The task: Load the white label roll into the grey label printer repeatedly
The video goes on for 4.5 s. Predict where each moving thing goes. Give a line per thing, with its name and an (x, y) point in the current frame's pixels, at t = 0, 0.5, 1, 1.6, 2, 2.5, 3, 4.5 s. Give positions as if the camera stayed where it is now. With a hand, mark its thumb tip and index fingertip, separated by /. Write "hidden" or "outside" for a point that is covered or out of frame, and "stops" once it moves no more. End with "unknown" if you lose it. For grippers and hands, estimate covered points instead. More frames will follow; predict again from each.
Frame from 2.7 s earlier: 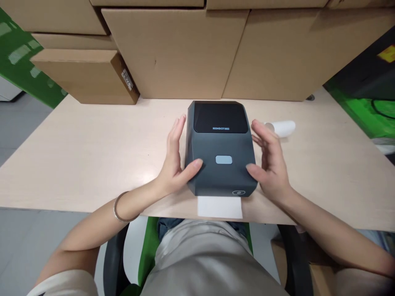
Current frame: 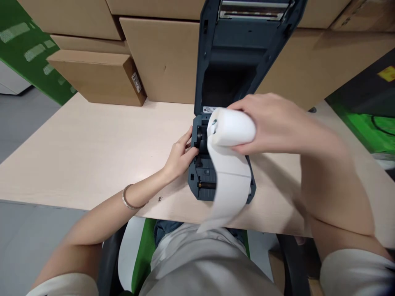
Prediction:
large white label roll: (232, 127) (252, 119) (252, 127) stops
small white paper roll: (279, 138) (279, 138) (279, 138) (262, 141) (213, 148) (212, 147) (218, 146) (217, 147)
left hand: (196, 150)/(198, 124) (196, 150)/(199, 123) (195, 150)/(198, 124) (196, 149)/(198, 124) (196, 150)/(198, 124) (199, 150)/(200, 124) (201, 151)/(199, 125) (205, 150)/(199, 125)
right hand: (233, 145)/(225, 119) (249, 130)/(248, 114) unknown

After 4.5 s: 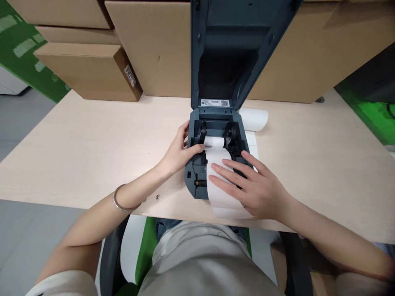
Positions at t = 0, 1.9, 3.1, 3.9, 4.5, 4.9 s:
grey label printer with hinged lid: (217, 130) (224, 149) (222, 149) (232, 139) (220, 128) (220, 128)
left hand: (202, 146)/(196, 119) (213, 209)/(231, 200) (216, 206)/(230, 180) (180, 169)/(183, 127) (198, 158)/(205, 148) (199, 157)/(195, 155)
right hand: (223, 201)/(210, 178) (244, 195)/(239, 173) (233, 191)/(229, 180) (268, 153)/(258, 115) (267, 11)/(244, 1) (208, 142)/(214, 143)

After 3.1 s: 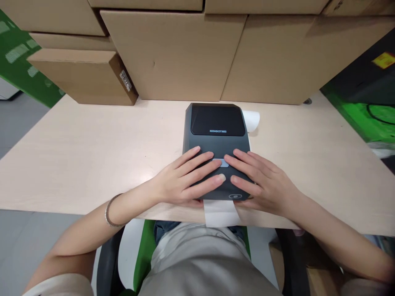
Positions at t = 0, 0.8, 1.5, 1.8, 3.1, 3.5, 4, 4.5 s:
grey label printer with hinged lid: (217, 150) (225, 141) (214, 130) stops
large white label roll: (251, 121) (251, 121) (251, 121) (251, 121) hidden (277, 118) (208, 134) (211, 138)
small white paper roll: hidden hidden (209, 144) (209, 145) (269, 134) stops
left hand: (211, 205)/(224, 179) (176, 170)/(178, 130) (194, 159)/(200, 150) (195, 158)/(191, 156) (193, 158)/(190, 155) (194, 158)/(191, 156) (194, 157)/(191, 156) (190, 157)/(192, 156)
right hand: (228, 191)/(223, 180) (257, 152)/(248, 118) (250, 25)/(231, 15) (204, 144)/(209, 145) unknown

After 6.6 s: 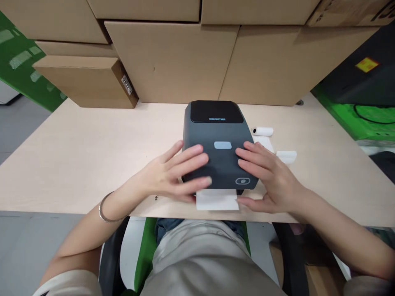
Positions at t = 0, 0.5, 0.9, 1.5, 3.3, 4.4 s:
grey label printer with hinged lid: (218, 146) (217, 150) (216, 151) (215, 149) (211, 131) (210, 131)
large white label roll: (209, 138) (209, 138) (209, 138) (209, 138) (209, 138) (257, 101)
left hand: (200, 201)/(212, 181) (203, 203)/(214, 174) (202, 200)/(214, 178) (208, 196)/(222, 166) (194, 148)/(194, 125) (189, 147)/(193, 125)
right hand: (235, 192)/(241, 159) (229, 183)/(234, 176) (233, 181)/(228, 176) (234, 177)/(218, 174) unknown

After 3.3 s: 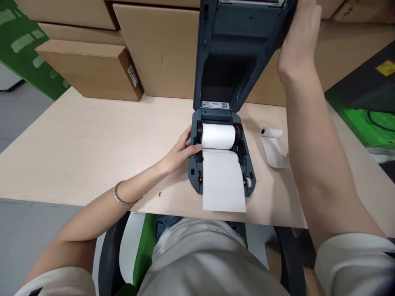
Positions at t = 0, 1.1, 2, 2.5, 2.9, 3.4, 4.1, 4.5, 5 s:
large white label roll: (218, 136) (273, 100) (261, 127) stops
small white paper roll: (272, 132) (272, 132) (284, 138) (232, 127) (212, 137) (213, 138) (217, 138) stops
left hand: (201, 146)/(202, 121) (196, 145)/(201, 121) (196, 145)/(201, 122) (197, 145)/(201, 123) (196, 145)/(202, 122) (197, 144)/(202, 123) (204, 146)/(198, 120) (207, 165)/(220, 145) (205, 171)/(226, 168)

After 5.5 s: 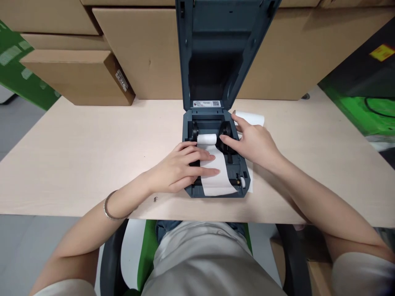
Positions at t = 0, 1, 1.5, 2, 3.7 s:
grey label printer with hinged lid: (212, 129) (216, 128) (220, 127) (216, 149) hidden
left hand: (194, 172)/(216, 174) (211, 194)/(222, 191) (206, 202)/(215, 226) unknown

